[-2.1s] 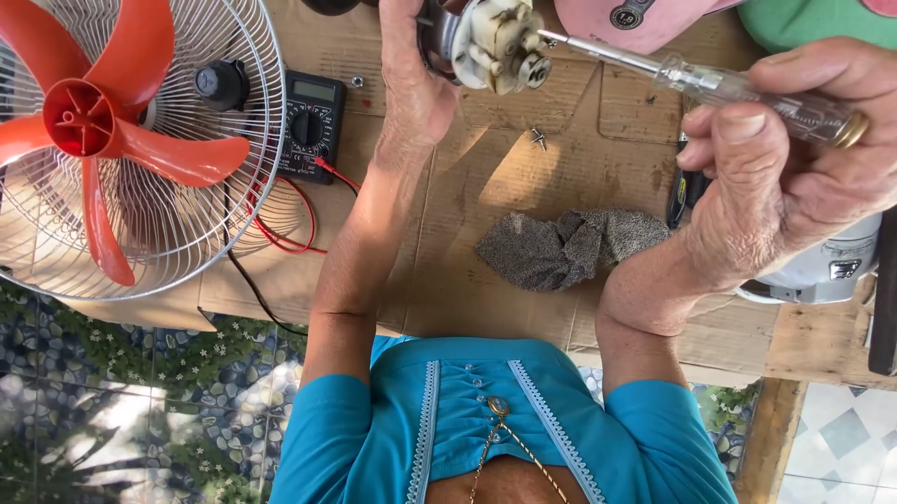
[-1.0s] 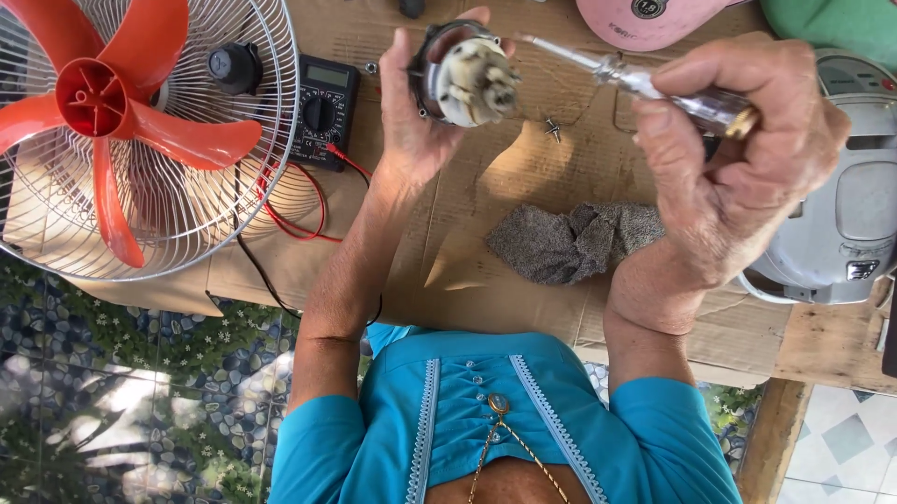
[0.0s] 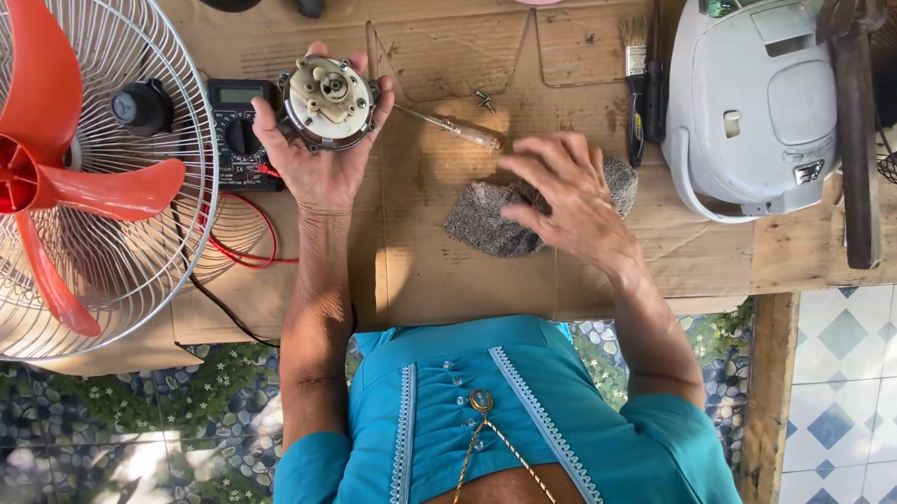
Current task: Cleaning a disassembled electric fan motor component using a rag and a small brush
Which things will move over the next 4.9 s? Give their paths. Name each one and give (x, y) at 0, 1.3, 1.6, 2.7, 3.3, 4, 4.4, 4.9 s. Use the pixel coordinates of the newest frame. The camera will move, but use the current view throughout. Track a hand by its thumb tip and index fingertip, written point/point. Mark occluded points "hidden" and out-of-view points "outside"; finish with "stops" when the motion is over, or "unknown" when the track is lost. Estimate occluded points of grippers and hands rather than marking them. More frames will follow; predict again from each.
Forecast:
fan motor housing with cream plastic gearbox: (329, 101) (354, 141) (388, 162) (398, 162) (374, 149) (349, 119) (345, 121) (339, 122)
grey rag: (526, 213) (475, 105) (447, 130) (421, 128) (403, 115) (389, 148) (424, 106) (404, 111)
left hand: (255, 103)/(318, 53) (292, 109)/(371, 77) (344, 112)/(429, 105) (348, 120)/(415, 109) (324, 123)/(378, 88) (287, 123)/(339, 76) (287, 117)/(343, 65) (280, 118)/(337, 68)
right hand: (500, 217)/(499, 163) (531, 63)/(470, 36) (481, 39)/(462, 30) (441, 125)/(438, 106) (435, 165)/(385, 116) (366, 188)/(350, 176) (428, 158)/(413, 131) (386, 161)/(376, 155)

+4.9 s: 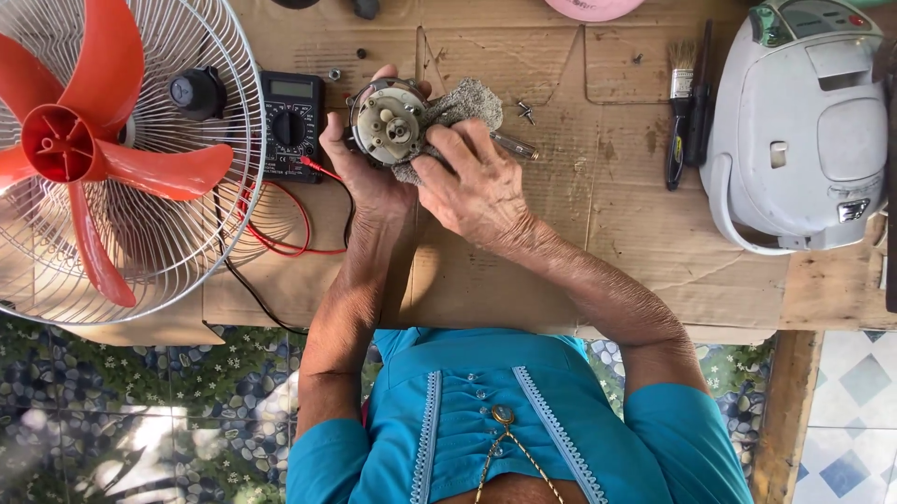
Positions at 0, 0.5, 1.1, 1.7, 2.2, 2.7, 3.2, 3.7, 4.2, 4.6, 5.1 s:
fan motor housing with cream plastic gearbox: (388, 123) (391, 127) (407, 135) (424, 163) (437, 168) (423, 178) (371, 159) (350, 137) (401, 144) (462, 64) outside
grey rag: (457, 118) (456, 107) (466, 138) (447, 127) (482, 82) (431, 83) (361, 93) (379, 80) (410, 28) outside outside
left hand: (333, 116)/(392, 71) (333, 115)/(394, 69) (351, 109)/(421, 79) (368, 117)/(428, 106) (388, 123)/(437, 118) (369, 129)/(430, 118) (323, 122)/(364, 82) (297, 111)/(336, 93) (340, 111)/(408, 71) (390, 32)/outside outside
right hand: (430, 164)/(423, 158) (437, 154)/(433, 134) (456, 128)/(440, 112) (430, 128)/(425, 112) (471, 101)/(479, 46) (446, 83)/(442, 63) (398, 122)/(369, 92) (401, 150)/(384, 103) (420, 65)/(414, 17) outside outside

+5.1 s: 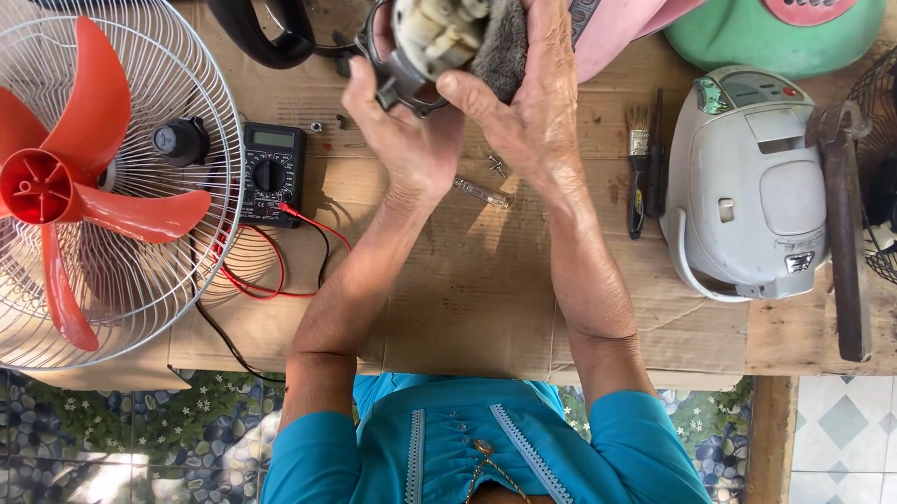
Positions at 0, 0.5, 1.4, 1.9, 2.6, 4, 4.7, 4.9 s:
fan motor housing with cream plastic gearbox: (432, 39) (477, 49) (377, 130) (374, 119) (357, 116) (419, 210) (418, 214) (427, 224)
grey rag: (502, 49) (540, 52) (399, 77) (410, 73) (407, 80) (364, 158) (393, 145) (394, 152)
left hand: (352, 64)/(406, 5) (460, 109)/(400, 10) (309, 84)/(370, 65) (301, 112)/(354, 63) (292, 107)/(346, 52) (349, 126)/(418, 116) (359, 144)/(423, 120) (373, 144)/(428, 124)
right hand: (450, 75)/outside (462, 79)/outside (381, 178)/(396, 55) (374, 149)/(413, 53) (430, 100)/(418, 68) (377, 178)/(379, 157) (425, 175)/(409, 155) (434, 185)/(395, 189)

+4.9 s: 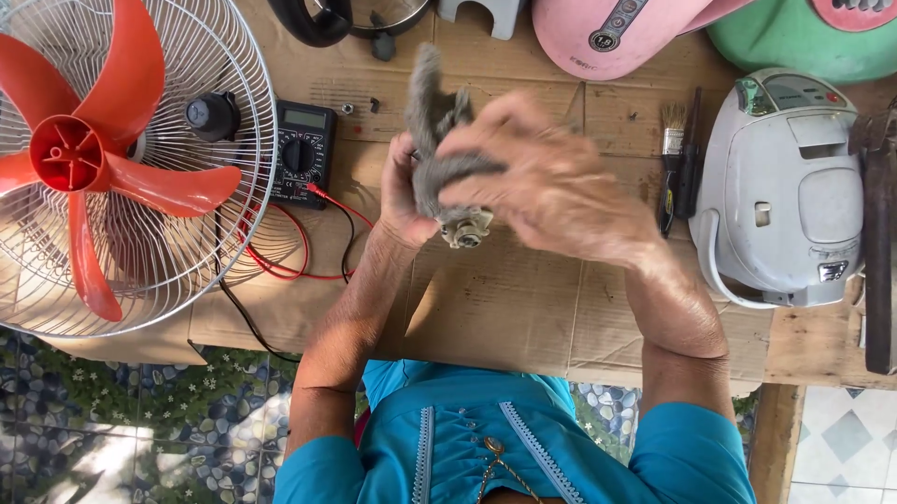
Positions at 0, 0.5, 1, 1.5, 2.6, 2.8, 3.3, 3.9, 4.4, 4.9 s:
fan motor housing with cream plastic gearbox: (460, 217) (427, 198) (448, 198) (459, 214) (479, 228) (486, 229) (447, 168) (469, 183) (497, 97) (522, 56)
grey rag: (442, 143) (458, 137) (483, 126) (459, 150) (508, 162) (518, 167) (509, 145) (527, 153) (563, 105) (626, 57)
left hand: (412, 133)/(467, 116) (383, 126)/(451, 116) (396, 138)/(464, 152) (429, 154)/(473, 137) (461, 153)/(503, 164) (466, 156)/(496, 167) (386, 133)/(456, 113) (399, 156)/(483, 128) (380, 70)/(498, 27) (420, 18)/outside
right hand: (478, 178)/(440, 180) (480, 195)/(457, 189) (501, 158)/(485, 136) (469, 214)/(444, 195) (492, 235)/(470, 228) (495, 220)/(487, 214) (478, 237)/(499, 196) (472, 240)/(516, 157) (507, 169)/(569, 45) (562, 111)/outside

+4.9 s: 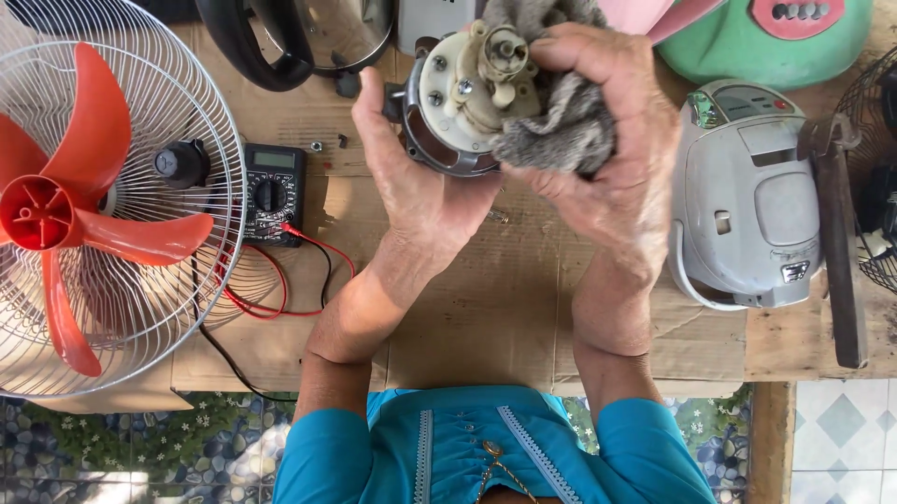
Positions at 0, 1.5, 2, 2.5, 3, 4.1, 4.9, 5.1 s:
fan motor housing with cream plastic gearbox: (469, 98) (484, 250) (441, 226) (463, 259) (401, 154) (392, 141) (394, 143) (447, 174)
grey rag: (558, 105) (445, 184) (499, 102) (430, 185) (470, 141) (425, 142) (491, 172) (545, 139)
left hand: (368, 69)/(481, 30) (418, 141)/(473, 151) (375, 144)/(482, 167) (439, 246)/(397, 168) (322, 110)/(396, 96) (359, 144)/(405, 99) (315, 115)/(415, 86) (373, 113)/(474, 114)
right hand: (504, 157)/(550, 47) (463, 206)/(449, 165) (484, 91)/(497, 60) (418, 231)/(417, 214) (456, 145)/(461, 122) (407, 179)/(411, 145) (485, 192)/(487, 178) (524, 152)/(536, 115)

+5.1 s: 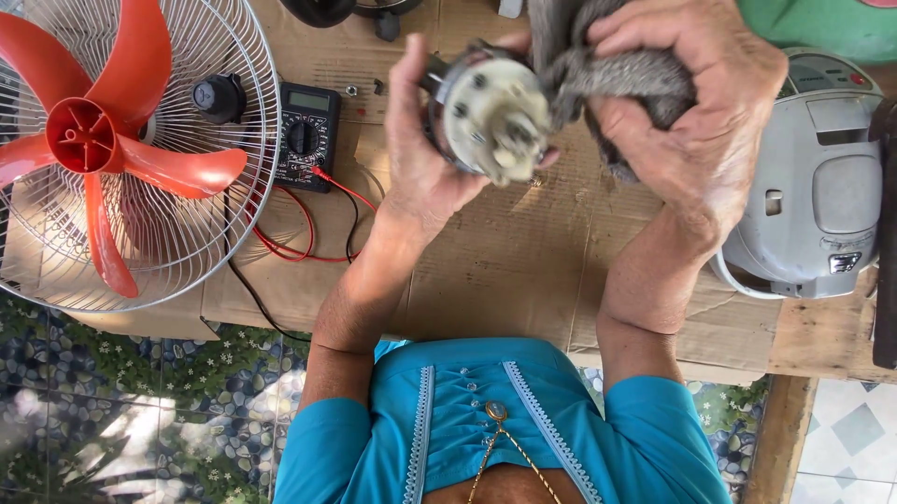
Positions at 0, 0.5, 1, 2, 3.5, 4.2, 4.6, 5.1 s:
fan motor housing with cream plastic gearbox: (491, 115) (527, 218) (468, 127) (459, 140) (430, 117) (456, 205) (405, 133) (365, 85)
grey rag: (605, 73) (465, 133) (486, 46) (521, 49) (458, 159) (457, 162) (452, 79) (436, 181)
left hand: (421, 40)/(526, 48) (490, 88)/(526, 89) (402, 42)/(476, 40) (396, 59)/(470, 61) (448, 120)/(439, 103) (424, 91)/(472, 119) (345, 78)/(414, 67) (282, 100)/(353, 35)
right hand: (581, 86)/(599, 46) (511, 187)/(495, 166) (508, 78)/(513, 43) (522, 71)/(527, 22) (442, 184)/(442, 155) (440, 179)/(446, 135) (447, 98)/(461, 47) (431, 191)/(446, 146)

